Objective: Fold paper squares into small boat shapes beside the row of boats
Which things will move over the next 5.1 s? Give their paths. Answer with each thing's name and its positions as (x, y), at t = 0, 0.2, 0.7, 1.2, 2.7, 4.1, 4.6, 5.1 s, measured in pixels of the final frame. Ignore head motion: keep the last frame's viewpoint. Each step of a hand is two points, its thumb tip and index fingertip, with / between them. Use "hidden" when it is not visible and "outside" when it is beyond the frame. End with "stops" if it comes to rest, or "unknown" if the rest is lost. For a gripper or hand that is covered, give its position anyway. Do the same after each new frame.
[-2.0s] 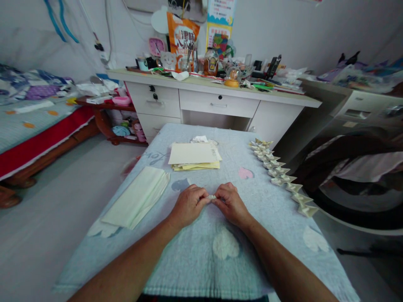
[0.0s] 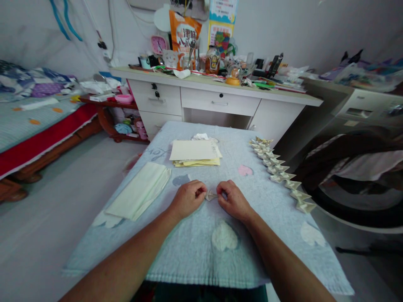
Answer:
right hand: (222, 196)/(218, 197) (223, 196)/(214, 197) (218, 200)/(216, 197) (218, 193)/(214, 188) (211, 196)/(211, 198) (214, 191)/(214, 196) (215, 190)/(216, 195) (215, 190)/(216, 193)

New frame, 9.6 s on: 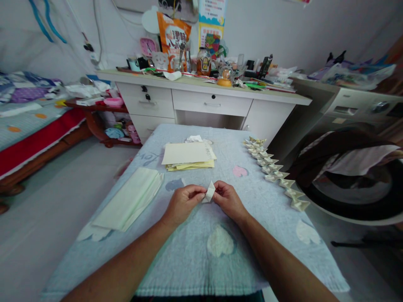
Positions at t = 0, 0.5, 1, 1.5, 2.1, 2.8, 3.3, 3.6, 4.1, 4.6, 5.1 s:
small cream paper boat: (209, 193) (209, 195) (210, 197) (208, 198) (222, 194) (276, 185) stops
left hand: (204, 195)/(207, 193) (204, 196)/(208, 196) (203, 200)/(209, 201) (204, 205)/(206, 199) (202, 200)/(206, 190) (201, 199)/(205, 194) (201, 199)/(205, 195) (201, 200)/(205, 195) (201, 201)/(205, 197) (200, 199)/(204, 196) (195, 192)/(199, 192)
right hand: (207, 193)/(211, 194) (207, 195)/(211, 195) (217, 196)/(213, 188) (222, 196)/(216, 193) (234, 190)/(228, 193) (286, 187)/(283, 188) (283, 189)/(282, 188) (273, 190)/(272, 188) (275, 188)/(274, 187) (233, 200)/(233, 200) (201, 166)/(200, 156)

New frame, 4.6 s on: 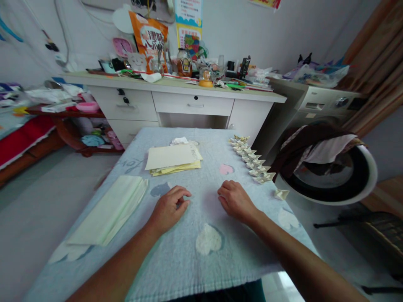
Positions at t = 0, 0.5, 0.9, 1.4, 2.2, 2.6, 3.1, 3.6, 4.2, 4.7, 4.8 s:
cream paper sheet with handwriting: hidden hidden hidden hidden hidden hidden hidden (172, 160) (175, 158) (192, 184) (196, 188)
left hand: (188, 201)/(191, 198) (181, 195)/(185, 194) (181, 195)/(185, 194) (180, 195)/(185, 194) (181, 196)/(186, 195) (181, 195)/(185, 196) (165, 185)/(167, 178) (166, 181)/(162, 170) (169, 182)/(159, 165) (170, 192)/(176, 190) (173, 197)/(179, 196)
right hand: (220, 198)/(220, 198) (187, 168)/(185, 158) (186, 163)/(186, 153) (189, 163)/(189, 152) (178, 161)/(178, 157) (173, 166)/(173, 165) (169, 166)/(172, 169) (172, 166)/(173, 167) (181, 163)/(180, 164) (207, 198)/(202, 196) (209, 202)/(201, 192)

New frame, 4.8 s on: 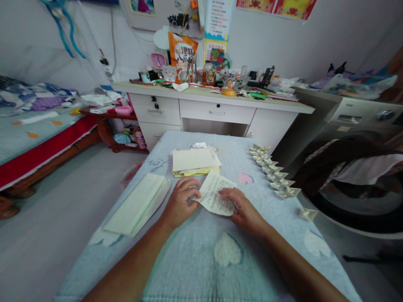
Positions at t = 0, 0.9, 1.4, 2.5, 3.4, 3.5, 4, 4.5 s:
left hand: (193, 200)/(199, 200) (201, 210)/(207, 204) (202, 199)/(199, 178) (202, 201)/(206, 194) (201, 201)/(201, 192) (201, 201)/(201, 192) (200, 201)/(200, 193) (204, 202)/(213, 200)
right hand: (228, 211)/(221, 199) (226, 207)/(221, 210) (225, 200)/(228, 208) (227, 202)/(231, 208) (227, 203)/(231, 208) (227, 202)/(231, 209) (226, 202)/(230, 208) (228, 202)/(228, 197)

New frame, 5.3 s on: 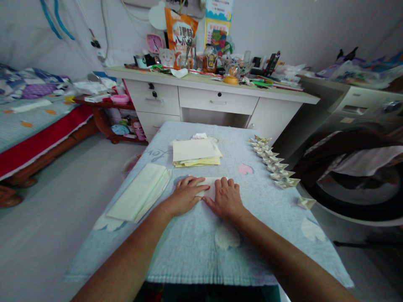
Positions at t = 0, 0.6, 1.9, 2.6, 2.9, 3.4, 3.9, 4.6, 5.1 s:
left hand: (199, 197)/(210, 188) (195, 200)/(209, 189) (200, 183)/(194, 180) (204, 182)/(205, 178) (206, 181)/(207, 181) (206, 180)/(206, 184) (199, 175)/(199, 179) (199, 179)/(199, 182) (198, 185)/(196, 172)
right hand: (204, 197)/(216, 188) (224, 199)/(229, 184) (212, 200)/(207, 185) (219, 186)/(219, 171) (223, 182)/(220, 184) (222, 183)/(222, 187) (226, 181)/(226, 182) (212, 192)/(208, 188) (207, 201)/(207, 197)

